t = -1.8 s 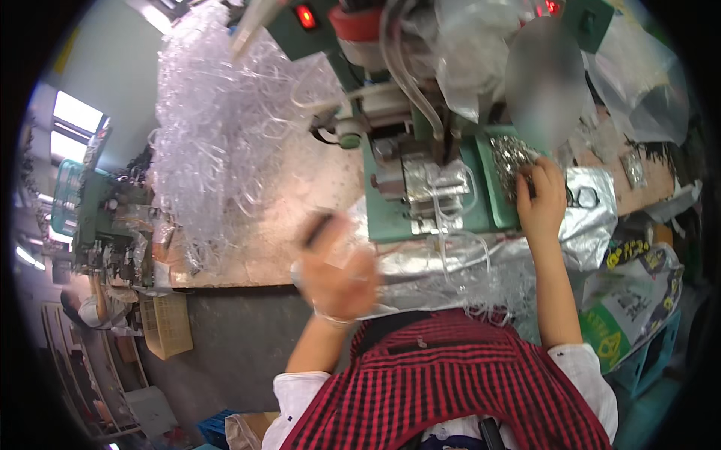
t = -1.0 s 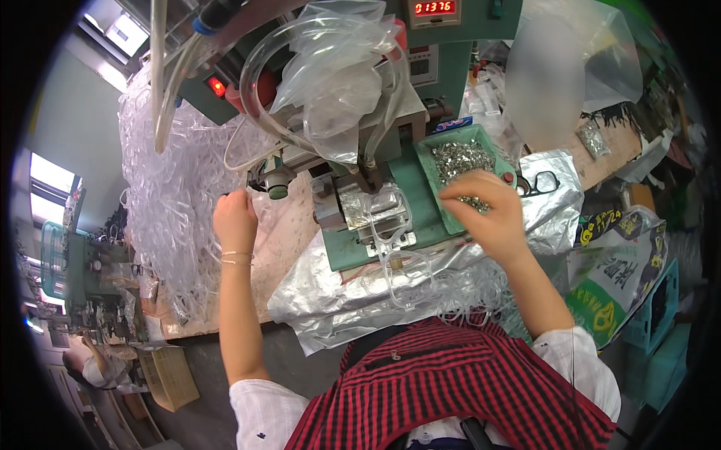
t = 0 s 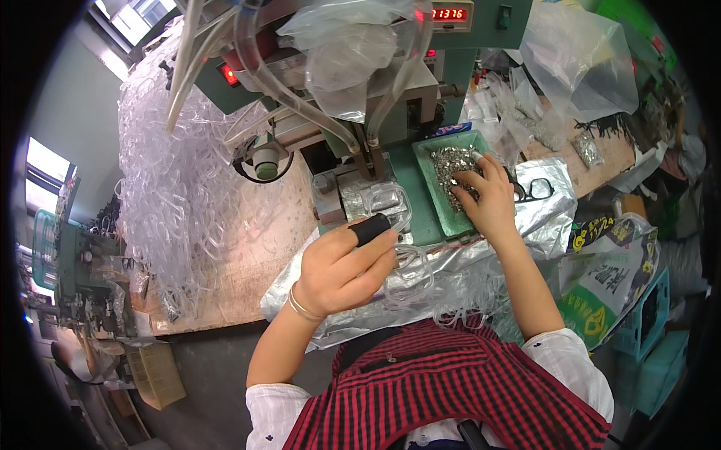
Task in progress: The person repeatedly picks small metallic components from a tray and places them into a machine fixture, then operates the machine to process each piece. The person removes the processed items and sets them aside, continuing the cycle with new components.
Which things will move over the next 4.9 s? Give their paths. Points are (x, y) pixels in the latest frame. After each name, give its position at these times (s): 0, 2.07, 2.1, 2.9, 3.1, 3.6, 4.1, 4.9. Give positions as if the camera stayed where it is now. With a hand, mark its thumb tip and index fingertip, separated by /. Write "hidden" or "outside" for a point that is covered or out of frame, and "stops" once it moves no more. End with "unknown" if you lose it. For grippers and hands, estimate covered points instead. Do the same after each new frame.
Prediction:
clear plastic eyeglass frame: hidden (270, 200) (297, 209) (397, 244) stops
clear plastic eyeglass frame: hidden hidden hidden hidden hidden (265, 208) (257, 218) (383, 226)
left hand: (383, 257)/(386, 256) (271, 211)/(255, 207) (288, 221)/(268, 219) (298, 407)/(253, 370) (150, 393)/(144, 383) (270, 206)/(264, 206) (255, 218)/(246, 217) (384, 258)/(390, 260)
right hand: (462, 189)/(463, 179) (386, 197)/(388, 156) (389, 200)/(390, 161) (468, 177)/(468, 171) (458, 176)/(461, 174) (479, 191)/(478, 183) (391, 186)/(395, 152) (457, 188)/(461, 181)

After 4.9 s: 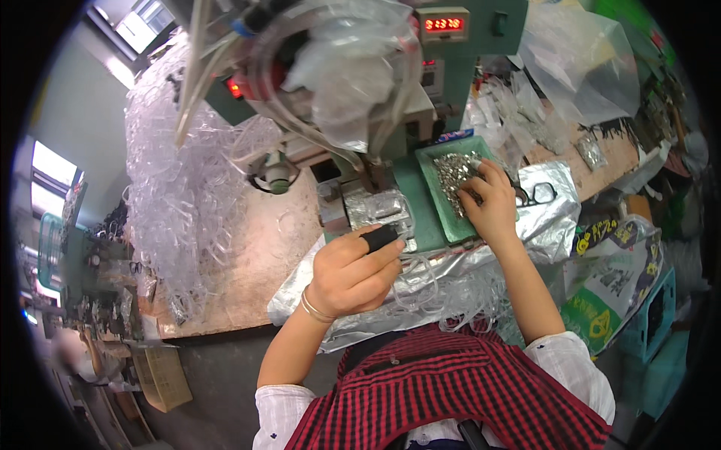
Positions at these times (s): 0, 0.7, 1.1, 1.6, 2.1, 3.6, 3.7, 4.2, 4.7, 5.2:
clear plastic eyeglass frame: (389, 231) (402, 250) (402, 250) (402, 250) hidden hidden hidden hidden hidden hidden
clear plastic eyeglass frame: hidden hidden (255, 176) (268, 241) (360, 236) (402, 252) (402, 252) (402, 252) hidden hidden
clear plastic eyeglass frame: hidden hidden hidden hidden hidden hidden (269, 207) (279, 179) (403, 234) (403, 249)
left hand: (390, 262)/(395, 265) (260, 191)/(258, 185) (276, 186)/(274, 179) (258, 229)/(258, 225) (359, 255)/(353, 252) (282, 206)/(279, 200) (272, 205)/(271, 204) (258, 193)/(243, 190) (395, 260)/(395, 260) (393, 275)/(402, 267)
right hand: (463, 194)/(467, 187) (479, 189)/(479, 182) (499, 208)/(500, 200) (398, 193)/(405, 159) (435, 200)/(429, 181) (463, 208)/(464, 202) (423, 202)/(430, 189) (381, 195)/(389, 167) (469, 191)/(473, 180) (469, 172)/(473, 167)

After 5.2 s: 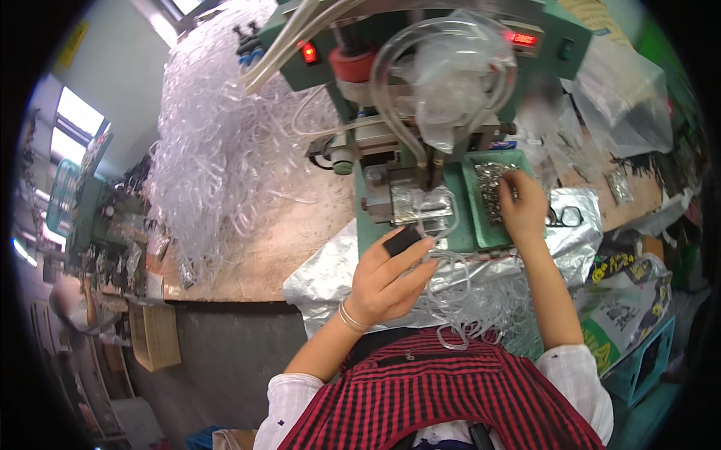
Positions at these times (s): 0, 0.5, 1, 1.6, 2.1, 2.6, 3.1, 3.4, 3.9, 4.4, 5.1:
clear plastic eyeglass frame: (299, 193) (302, 192) (313, 199) (309, 155) (429, 231) (435, 246) (435, 246) (435, 246) hidden hidden hidden
clear plastic eyeglass frame: hidden hidden hidden hidden hidden (294, 190) (294, 190) (281, 183) (338, 176) (449, 237) (446, 247)
left hand: (421, 270)/(432, 264) (345, 175)/(334, 170) (325, 194)/(319, 196) (297, 173)/(280, 169) (426, 258)/(429, 257) (286, 231)/(283, 223) (311, 204)/(317, 191) (265, 179)/(269, 179) (287, 187)/(295, 187) (442, 268)/(431, 262) (268, 241)/(258, 232)
right hand: (503, 182)/(507, 177) (509, 195)/(509, 190) (449, 174)/(456, 144) (426, 187)/(435, 149) (500, 200)/(504, 193) (514, 197)/(515, 192) (527, 213)/(528, 205) (468, 189)/(467, 180) (430, 189)/(438, 148) (499, 198)/(504, 185) (518, 198)/(518, 190)

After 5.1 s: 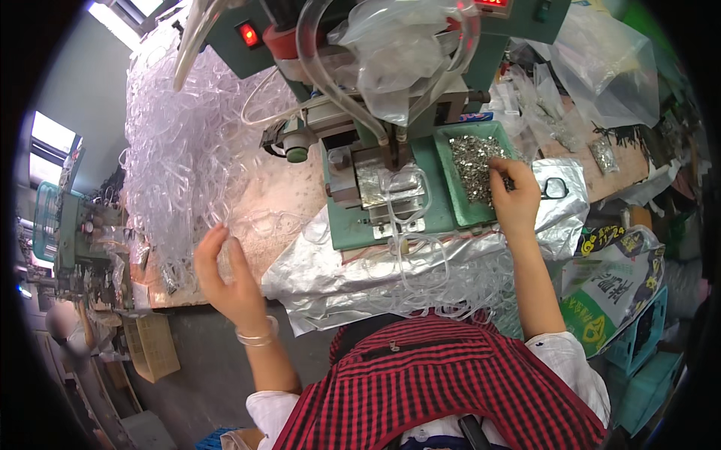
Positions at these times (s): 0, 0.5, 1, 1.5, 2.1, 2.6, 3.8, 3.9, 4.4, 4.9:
clear plastic eyeglass frame: (276, 223) (278, 216) (270, 209) (302, 186) (425, 215) (406, 227) hidden hidden hidden hidden
clear plastic eyeglass frame: hidden hidden hidden hidden hidden (241, 196) (252, 151) (257, 149) (259, 196) (255, 144)
left hand: (235, 239)/(224, 232) (300, 217)/(291, 225) (273, 211)/(276, 214) (285, 191)/(282, 199) (404, 251)/(410, 240) (256, 205)/(255, 204) (240, 163)/(228, 149) (244, 170)/(232, 156) (254, 205)/(234, 198) (247, 161)/(235, 147)
right hand: (495, 171)/(496, 163) (495, 188)/(498, 180) (406, 173)/(412, 148) (404, 197)/(413, 153) (491, 162)/(491, 158) (474, 150)/(475, 143) (385, 170)/(400, 120) (384, 170)/(400, 120) (391, 171)/(397, 145) (391, 168)/(410, 119)

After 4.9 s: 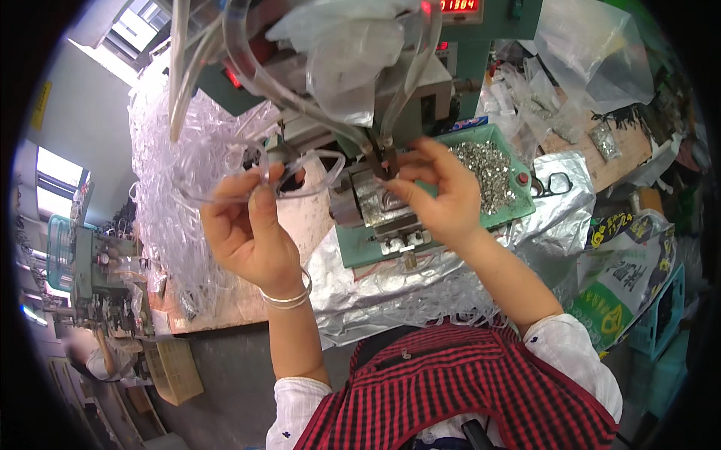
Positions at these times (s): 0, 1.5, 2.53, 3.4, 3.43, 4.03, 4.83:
clear plastic eyeglass frame: (261, 171) (442, 226) hidden hidden hidden hidden hidden
clear plastic eyeglass frame: hidden (262, 166) (286, 253) (377, 241) (391, 246) (420, 236) (417, 242)
left hand: (254, 192)/(241, 179) (274, 174)/(263, 167) (289, 249)/(278, 254) (376, 252)/(370, 250) (386, 255)/(382, 253) (406, 256)/(411, 253) (301, 234)/(300, 228)
right hand: (395, 184)/(408, 134) (482, 163)/(485, 160) (418, 171)/(413, 162) (447, 188)/(440, 161) (461, 185)/(458, 163) (518, 164)/(513, 156) (505, 193)/(507, 187)

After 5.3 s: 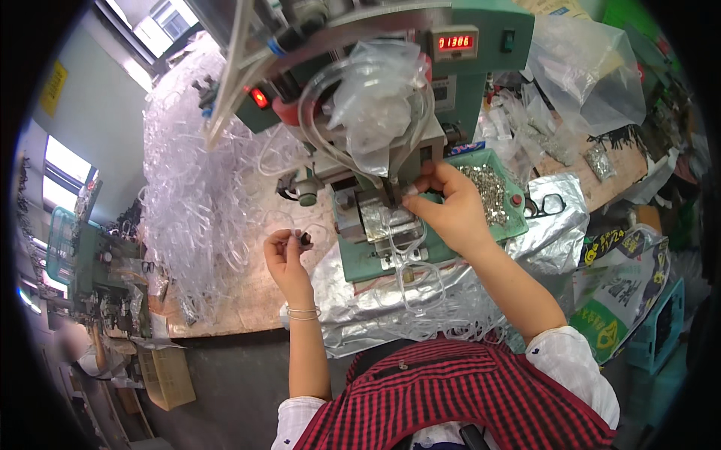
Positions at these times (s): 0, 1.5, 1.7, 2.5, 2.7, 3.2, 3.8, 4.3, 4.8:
clear plastic eyeglass frame: (295, 232) (413, 253) (413, 253) (413, 253) (413, 253) hidden hidden hidden hidden
clear plastic eyeglass frame: hidden hidden hidden (301, 224) (280, 236) (372, 258) (414, 253) stops
clear plastic eyeglass frame: hidden hidden hidden hidden hidden hidden hidden (265, 181) (271, 235)
left hand: (289, 232)/(286, 228) (294, 260)/(284, 250) (301, 212)/(298, 200) (296, 224)/(311, 218) (273, 232)/(285, 222) (348, 254)/(374, 246) (387, 251)/(408, 262) (284, 183)/(278, 186) (278, 227)/(277, 231)
right hand: (404, 200)/(410, 171) (509, 188)/(508, 184) (469, 181)/(469, 174) (409, 193)/(414, 166) (402, 201)/(408, 165) (435, 212)/(429, 185) (468, 185)/(468, 180) (474, 188)/(476, 182) (452, 207)/(449, 194)

